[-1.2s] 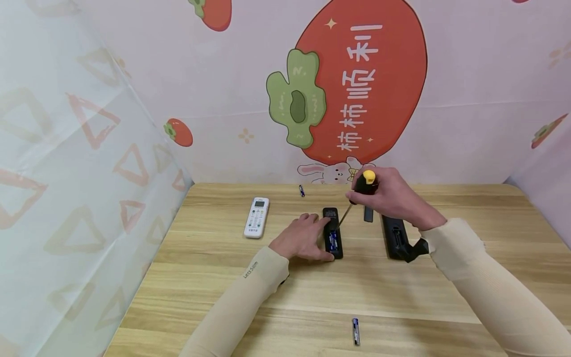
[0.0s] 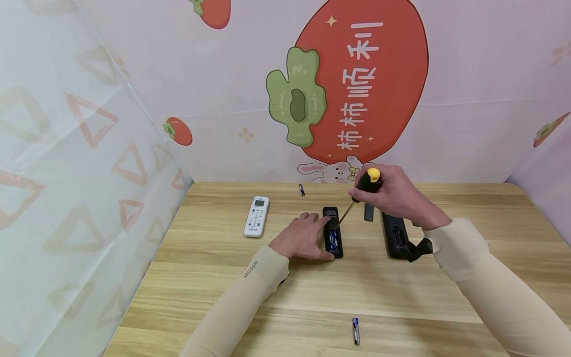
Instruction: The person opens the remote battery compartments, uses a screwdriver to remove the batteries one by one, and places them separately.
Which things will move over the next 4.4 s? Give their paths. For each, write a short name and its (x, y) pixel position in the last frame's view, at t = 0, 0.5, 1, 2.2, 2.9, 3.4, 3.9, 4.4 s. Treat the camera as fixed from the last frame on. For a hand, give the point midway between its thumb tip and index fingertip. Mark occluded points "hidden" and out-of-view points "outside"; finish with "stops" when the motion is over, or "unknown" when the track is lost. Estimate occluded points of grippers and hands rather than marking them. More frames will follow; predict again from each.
black and yellow screwdriver: (356, 197) (357, 197) (357, 198) (359, 199) (355, 202) (354, 203) (354, 214) (353, 216)
right hand: (349, 192) (350, 192) (350, 192) (352, 194) (348, 200) (345, 206) (345, 221) (343, 223)

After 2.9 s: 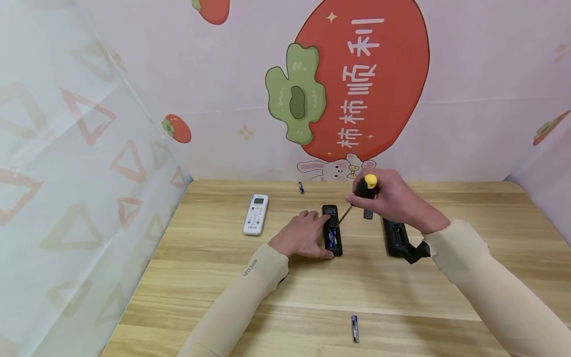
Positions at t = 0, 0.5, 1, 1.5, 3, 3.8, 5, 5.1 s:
black and yellow screwdriver: (355, 200) (353, 202) (354, 212) (353, 214) (351, 192) (349, 199) (356, 203) (356, 203)
right hand: (348, 199) (345, 204) (345, 219) (343, 221) (340, 192) (338, 204) (347, 204) (347, 203)

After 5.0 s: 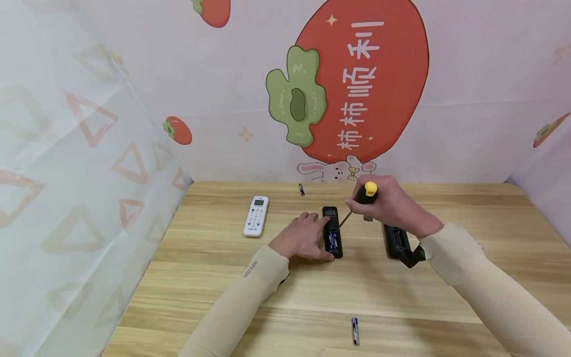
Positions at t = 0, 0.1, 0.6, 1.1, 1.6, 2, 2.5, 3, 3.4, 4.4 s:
right hand: (347, 205) (347, 205) (351, 200) (350, 191) (352, 194) (353, 196) (357, 199) (357, 202) (354, 204) (350, 207)

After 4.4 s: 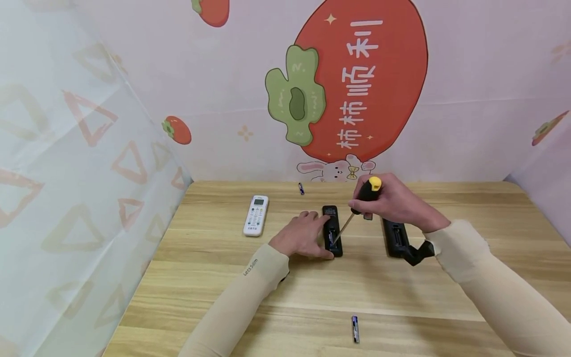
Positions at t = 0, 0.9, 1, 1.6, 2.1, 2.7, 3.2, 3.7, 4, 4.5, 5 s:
black and yellow screwdriver: (356, 209) (360, 208) (360, 209) (360, 209) (357, 201) (350, 196) (351, 194) (354, 198) (353, 204) (348, 212) (350, 216)
right hand: (350, 206) (354, 204) (354, 204) (354, 204) (350, 193) (341, 186) (341, 183) (345, 191) (345, 200) (339, 215) (339, 223)

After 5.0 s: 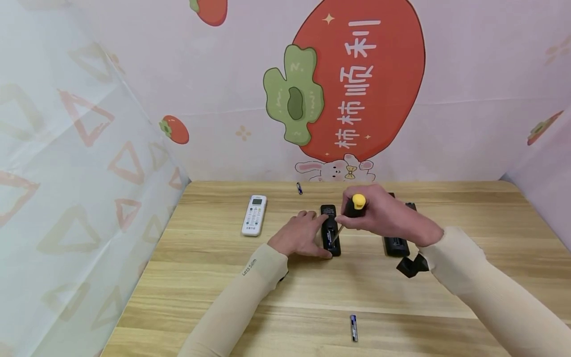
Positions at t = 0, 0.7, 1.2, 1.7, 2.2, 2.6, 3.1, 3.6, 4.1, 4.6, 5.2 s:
black and yellow screwdriver: (348, 215) (350, 225) (350, 227) (351, 223) (354, 220) (354, 221) (353, 222) (363, 213) (366, 212) (376, 229) (371, 223)
right hand: (338, 222) (339, 235) (339, 238) (343, 230) (345, 226) (345, 228) (344, 229) (357, 213) (362, 208) (370, 230) (366, 224)

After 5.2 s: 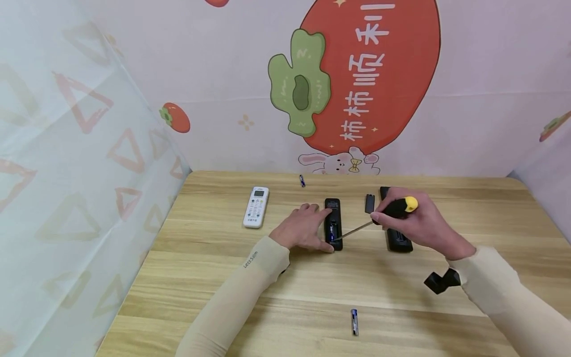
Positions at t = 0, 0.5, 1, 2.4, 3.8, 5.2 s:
black and yellow screwdriver: (377, 219) (378, 229) (374, 229) (369, 229) (365, 236) (369, 234)
right hand: (372, 220) (372, 235) (368, 236) (362, 238) (358, 245) (361, 243)

